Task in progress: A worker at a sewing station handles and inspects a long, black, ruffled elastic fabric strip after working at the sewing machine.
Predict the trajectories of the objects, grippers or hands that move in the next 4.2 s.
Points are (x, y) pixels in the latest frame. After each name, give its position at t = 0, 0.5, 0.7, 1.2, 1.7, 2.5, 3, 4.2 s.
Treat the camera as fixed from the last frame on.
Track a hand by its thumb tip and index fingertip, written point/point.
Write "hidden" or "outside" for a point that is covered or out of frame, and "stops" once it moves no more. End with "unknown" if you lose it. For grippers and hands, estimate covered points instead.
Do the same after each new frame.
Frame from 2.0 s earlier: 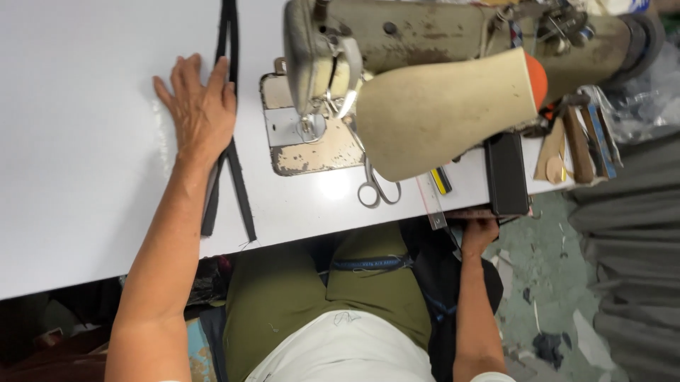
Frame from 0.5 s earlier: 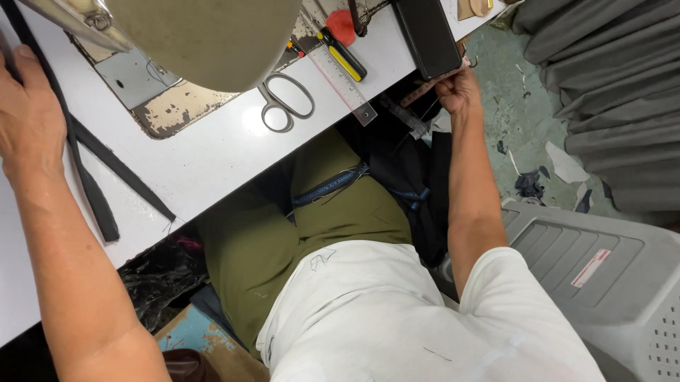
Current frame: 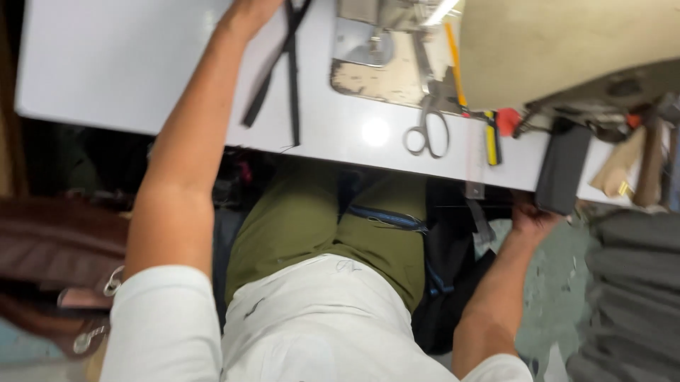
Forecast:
black fabric strip: (292, 69) (292, 69) (292, 69) (292, 69) (280, 74) (275, 63) (271, 35) (248, 61)
thin wire loop turner: hidden hidden hidden (536, 260) (297, 113) (278, 84) stops
black-handled scissors: (427, 101) (427, 101) (427, 101) (427, 101) (427, 101) (396, 88) (365, 149) (406, 116)
right hand: (562, 192)/(551, 170) (614, 231)/(580, 211) (644, 252)/(614, 222) (601, 273)/(568, 253) (321, 155)/(316, 133) (400, 130)/(402, 111) (384, 197)/(384, 186) (402, 151)/(414, 150)

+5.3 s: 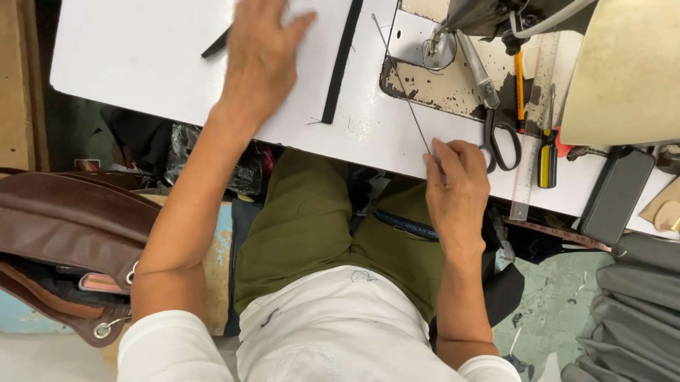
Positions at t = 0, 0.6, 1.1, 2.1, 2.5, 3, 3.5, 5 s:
black fabric strip: (343, 55) (361, 74) (343, 77) (308, 81) (300, 101) (302, 93) (308, 97) (308, 102)
thin wire loop turner: (405, 90) (408, 113) (448, 133) (384, 146) (378, 175) (367, 226) stops
right hand: (433, 155)/(432, 141) (439, 190)/(438, 171) (473, 204)/(466, 196) (415, 208)/(403, 206) (400, 231)/(397, 226) (401, 279)/(398, 270) (399, 277)/(395, 268) (399, 271)/(393, 265)

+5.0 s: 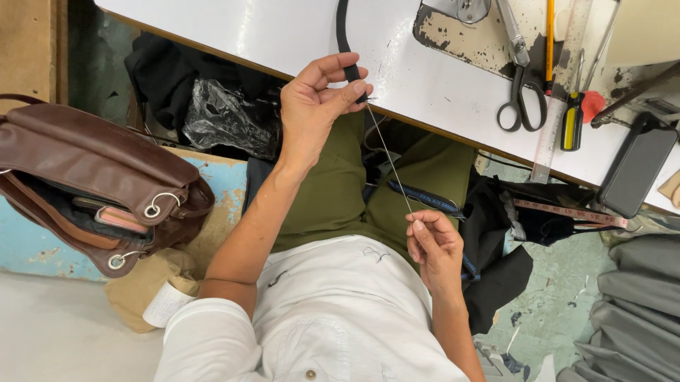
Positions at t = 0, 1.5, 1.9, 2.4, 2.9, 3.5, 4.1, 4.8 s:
black fabric strip: (342, 37) (375, 81) (374, 86) (373, 92) (386, 106) (399, 133) (382, 127) (377, 107)
left hand: (363, 86)/(356, 60) (395, 109)/(396, 101) (393, 113)/(394, 106) (384, 102)/(387, 102) (395, 135)/(393, 142) (400, 165)/(398, 171) (394, 106)/(396, 107) (390, 121)/(385, 106)
right hand: (416, 223)/(410, 217) (409, 201)/(407, 190) (392, 200)/(384, 202) (389, 205)/(383, 201) (377, 216)/(374, 198) (376, 190)/(374, 180) (384, 173)/(382, 166) (386, 171)/(384, 164)

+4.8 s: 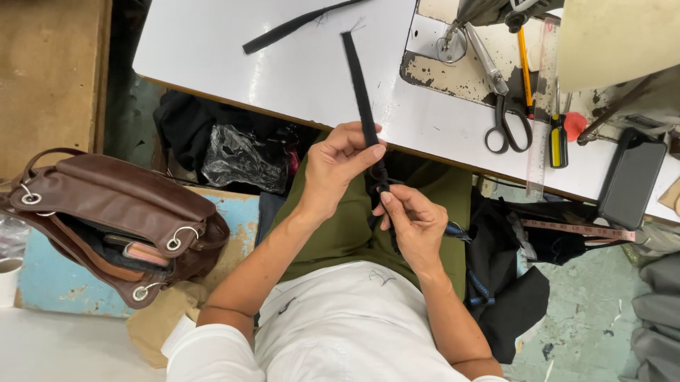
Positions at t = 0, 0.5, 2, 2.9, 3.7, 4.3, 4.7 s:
black fabric strip: (371, 138) (372, 144) (377, 162) (379, 179) (375, 184) (373, 189) (373, 193)
left hand: (383, 150)/(378, 137) (379, 144)/(376, 147) (379, 150)/(381, 150) (382, 157)/(373, 129) (376, 148)/(373, 140) (373, 155)/(362, 129) (372, 159)/(366, 134)
right hand: (384, 195)/(382, 189) (385, 193)/(382, 189) (386, 194)/(382, 192) (387, 195)/(383, 193) (383, 197)/(379, 194) (376, 205)/(375, 200) (376, 208)/(373, 204)

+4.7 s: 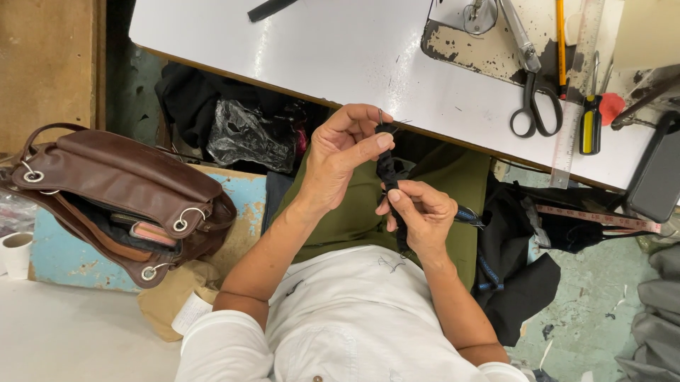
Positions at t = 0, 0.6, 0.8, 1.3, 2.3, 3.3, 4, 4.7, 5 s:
black fabric strip: (389, 176) (388, 176) (388, 177) (387, 177) (387, 175) (387, 166) (381, 164) (375, 160) (373, 160)
left hand: (390, 140)/(384, 112) (388, 139)/(376, 103) (387, 140)/(377, 105) (387, 139)/(378, 108) (388, 137)/(380, 115) (378, 129)/(374, 129) (364, 123)/(364, 122) (358, 119)/(355, 111) (356, 119)/(355, 113)
right hand: (390, 192)/(388, 187) (389, 193)/(386, 187) (389, 193)/(387, 189) (389, 193)/(386, 189) (390, 191)/(388, 185) (394, 182)/(392, 180) (390, 183)/(388, 177) (391, 184)/(390, 173) (389, 186)/(383, 176)

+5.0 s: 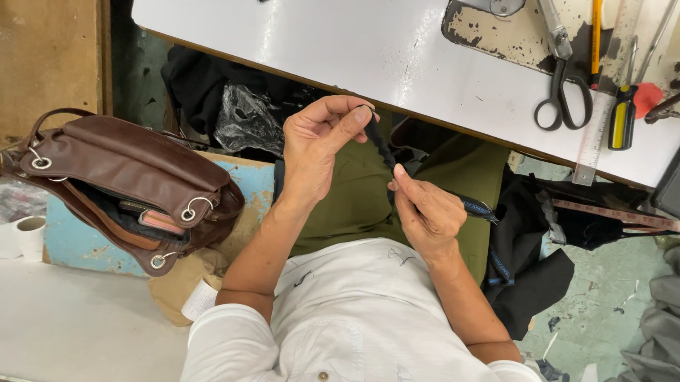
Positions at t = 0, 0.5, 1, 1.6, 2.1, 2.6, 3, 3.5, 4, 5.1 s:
black fabric strip: (386, 154) (382, 156) (388, 168) (404, 167) (402, 161) (401, 160) (405, 174) (402, 169) (402, 167) (433, 123)
left hand: (369, 110)/(368, 103) (367, 112)/(367, 106) (360, 136)/(364, 137) (365, 118)/(365, 133) (363, 111)/(367, 117) (376, 152)/(386, 118) (376, 146)/(382, 144) (354, 138)/(363, 144) (370, 147)/(389, 132) (329, 102)/(324, 98)
right hand: (401, 180)/(396, 171) (405, 190)/(398, 181) (431, 193)/(418, 189) (442, 195)/(431, 189) (447, 194)/(431, 188) (445, 191)/(436, 193) (446, 195)/(433, 195) (448, 193)/(432, 193) (434, 201)/(432, 189) (541, 154)/(551, 129)

